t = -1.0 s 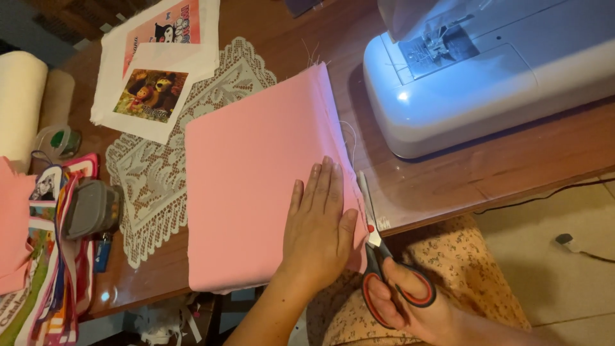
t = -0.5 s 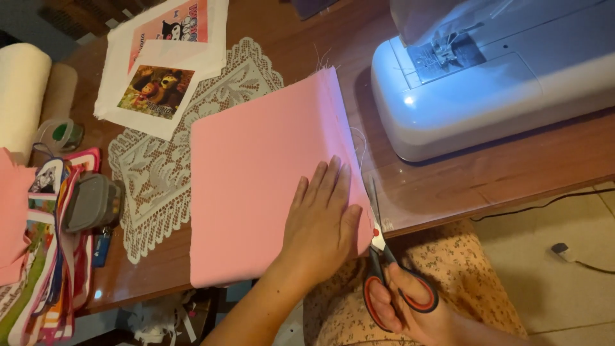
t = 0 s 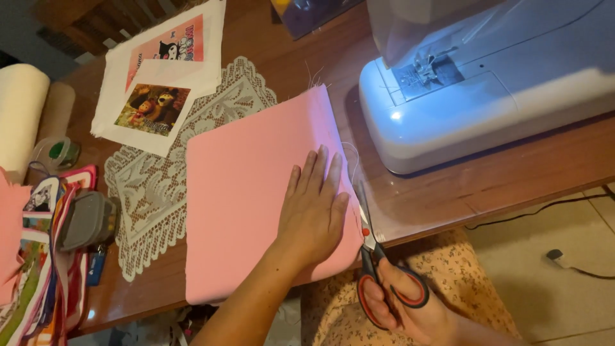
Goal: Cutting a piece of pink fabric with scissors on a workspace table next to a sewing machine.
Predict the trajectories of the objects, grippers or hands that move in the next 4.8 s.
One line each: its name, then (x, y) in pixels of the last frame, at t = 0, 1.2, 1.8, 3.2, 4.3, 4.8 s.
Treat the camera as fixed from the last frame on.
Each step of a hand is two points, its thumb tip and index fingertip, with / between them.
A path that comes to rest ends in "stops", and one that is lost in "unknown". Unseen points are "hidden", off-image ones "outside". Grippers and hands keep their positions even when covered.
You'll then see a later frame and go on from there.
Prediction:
pink fabric piece: (263, 200) (266, 203) (267, 205) (271, 209) (270, 217) (273, 219)
left hand: (343, 192)/(336, 156) (349, 215)/(339, 176) (340, 177)/(332, 143) (353, 200)/(342, 161) (347, 181)/(340, 146) (355, 193)/(346, 156)
right hand: (384, 257)/(375, 299) (379, 270)/(378, 308) (382, 257)/(378, 296) (390, 262)/(381, 301) (391, 253)/(377, 293) (389, 254)/(377, 293)

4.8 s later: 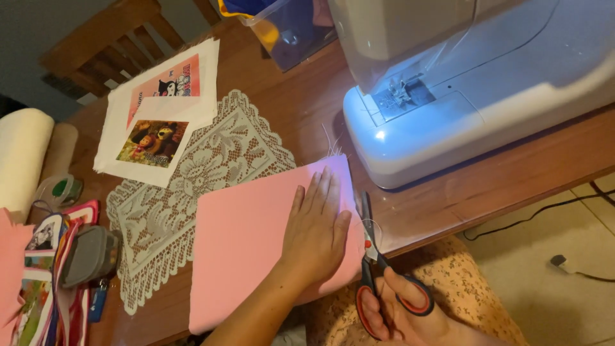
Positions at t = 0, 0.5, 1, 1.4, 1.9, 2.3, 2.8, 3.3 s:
pink fabric piece: (269, 240) (270, 244) (271, 248) (270, 252) (270, 256) (269, 260) (264, 267) (268, 223)
red and black scissors: (372, 255) (371, 257) (374, 260) (373, 256) (372, 245) (373, 236) (381, 241) (406, 230)
left hand: (345, 210)/(335, 176) (348, 222)/(336, 185) (363, 240)/(338, 195) (370, 259)/(339, 203) (371, 281)/(346, 216) (373, 306)/(347, 228) (350, 292)/(340, 232) (294, 155)/(289, 130)
right hand: (384, 268)/(376, 309) (383, 269)/(376, 309) (380, 275)/(382, 313) (383, 268)/(382, 308) (390, 252)/(383, 295) (389, 245)/(387, 288) (388, 264)/(388, 299) (407, 266)/(405, 284)

